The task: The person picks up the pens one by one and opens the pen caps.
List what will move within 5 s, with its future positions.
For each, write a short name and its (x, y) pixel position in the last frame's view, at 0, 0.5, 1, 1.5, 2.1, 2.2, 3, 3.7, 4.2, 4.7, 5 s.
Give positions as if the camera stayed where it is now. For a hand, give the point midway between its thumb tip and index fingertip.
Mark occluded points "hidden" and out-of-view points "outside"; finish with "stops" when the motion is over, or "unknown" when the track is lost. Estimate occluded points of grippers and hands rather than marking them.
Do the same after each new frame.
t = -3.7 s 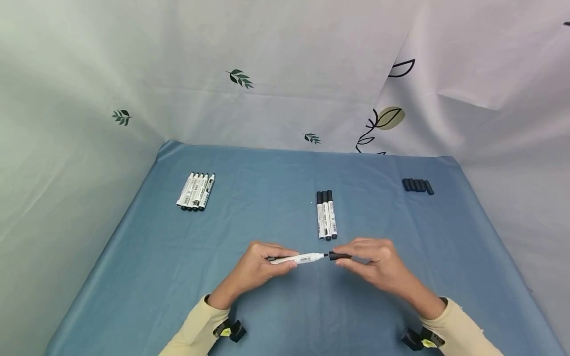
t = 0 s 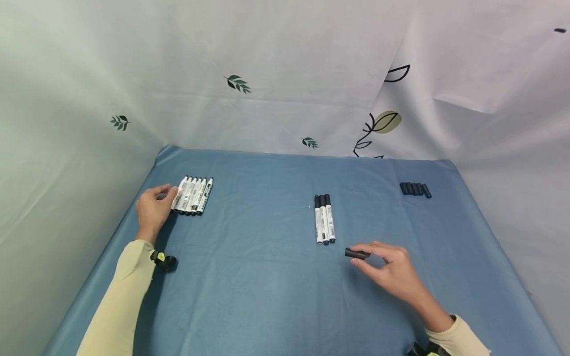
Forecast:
black pen cap: (355, 253) (353, 252) (356, 252) (378, 230) (416, 202) (428, 196) (443, 188) (434, 189) stops
left hand: (164, 186) (197, 197) (235, 235) (245, 248) (242, 250) (243, 249) (243, 252) (241, 254) (240, 250) (247, 232) (260, 221)
right hand: (348, 259) (347, 259) (350, 256) (373, 235) (417, 204) (428, 198) (445, 190) (437, 190) (436, 192) (429, 190) (410, 201)

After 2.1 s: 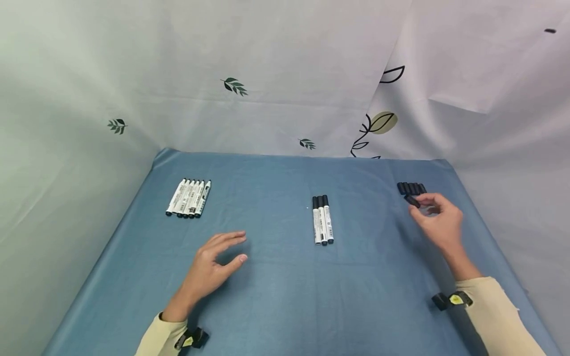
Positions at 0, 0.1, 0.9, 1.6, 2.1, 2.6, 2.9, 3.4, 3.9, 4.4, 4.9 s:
black pen cap: (412, 201) (424, 195) (439, 187) (430, 188) stops
left hand: (240, 251) (241, 251) (241, 254) (239, 256) (239, 251) (245, 233) (258, 223) (293, 211) (314, 216) stops
right hand: (414, 204) (424, 198) (442, 189) (434, 190) (432, 191) (426, 190) (407, 200) (379, 221) (366, 238) stops

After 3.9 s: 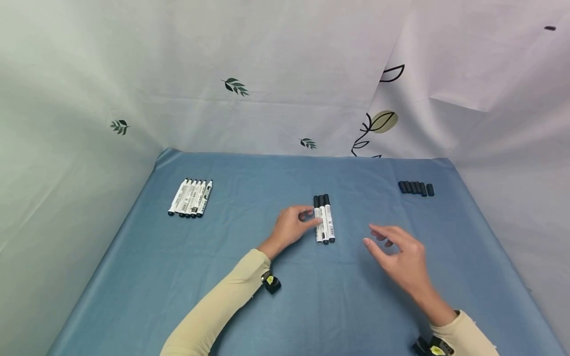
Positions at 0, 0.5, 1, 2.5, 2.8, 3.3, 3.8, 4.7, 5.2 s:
white marker pen: (318, 222) (319, 222) (316, 222) (313, 226) (312, 230) (309, 248) (304, 258) (297, 261) (293, 267)
black pen cap: (316, 202) (316, 201) (315, 202) (336, 215) (335, 218) (341, 240) (338, 255) (330, 258) (326, 263)
left hand: (315, 215) (317, 218) (314, 220) (302, 227) (300, 235) (303, 251) (298, 264) (299, 266) (297, 271)
right hand: (367, 237) (368, 239) (369, 238) (366, 239) (362, 238) (345, 239) (331, 259) (321, 265) (321, 272)

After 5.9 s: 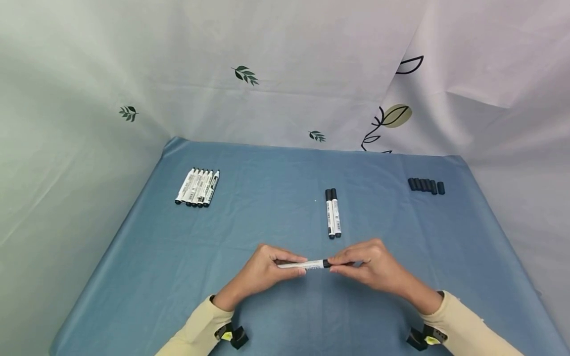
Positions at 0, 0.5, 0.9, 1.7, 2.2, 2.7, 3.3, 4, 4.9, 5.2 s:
white marker pen: (300, 264) (301, 261) (291, 249) (226, 199) (187, 180) (179, 178) (180, 183) stops
black pen cap: (333, 263) (340, 255) (345, 249) (358, 241) (358, 244) (357, 247) (357, 248) (359, 247) (364, 243) (371, 236)
left hand: (303, 271) (298, 266) (285, 255) (215, 201) (173, 180) (166, 175) (166, 181) (169, 182) (170, 177) (201, 187)
right hand: (328, 272) (337, 264) (341, 257) (351, 246) (351, 249) (351, 250) (351, 251) (352, 251) (358, 247) (364, 239)

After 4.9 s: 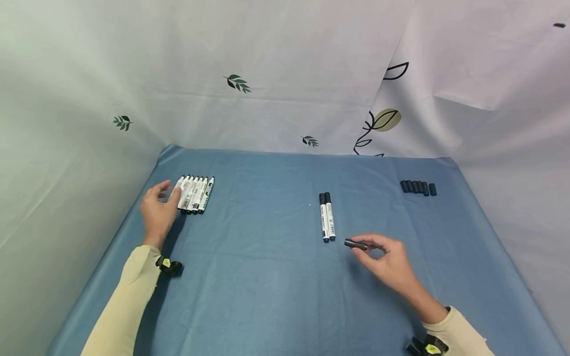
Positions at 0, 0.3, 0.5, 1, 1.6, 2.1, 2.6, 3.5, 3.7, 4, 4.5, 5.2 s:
black pen cap: (355, 244) (362, 237) (369, 231) (400, 198) (445, 178) (443, 186) (437, 188) stops
left hand: (164, 184) (195, 193) (215, 208) (224, 222) (229, 231) (230, 232) (230, 232) (258, 215) (278, 211) (302, 210) (321, 213) (324, 217)
right hand: (351, 249) (357, 241) (363, 233) (401, 199) (447, 178) (448, 185) (444, 187) (428, 186) (415, 191) (398, 203) (372, 222) (369, 228)

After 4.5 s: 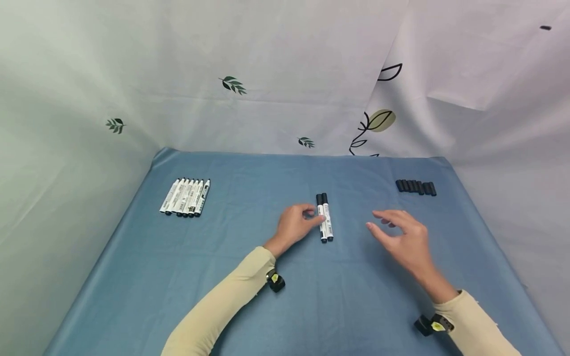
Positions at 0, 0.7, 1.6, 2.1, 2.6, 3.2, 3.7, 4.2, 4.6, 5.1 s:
white marker pen with black cap: (322, 218) (322, 217) (318, 217) (317, 218) (308, 210) (318, 235) (308, 251) (307, 257) (304, 258) (304, 262)
left hand: (318, 214) (321, 218) (314, 219) (308, 223) (304, 215) (305, 243) (298, 257) (298, 262) (294, 263) (298, 268)
right hand: (370, 221) (367, 227) (368, 227) (370, 227) (369, 229) (360, 228) (339, 239) (322, 254) (319, 262) (320, 267)

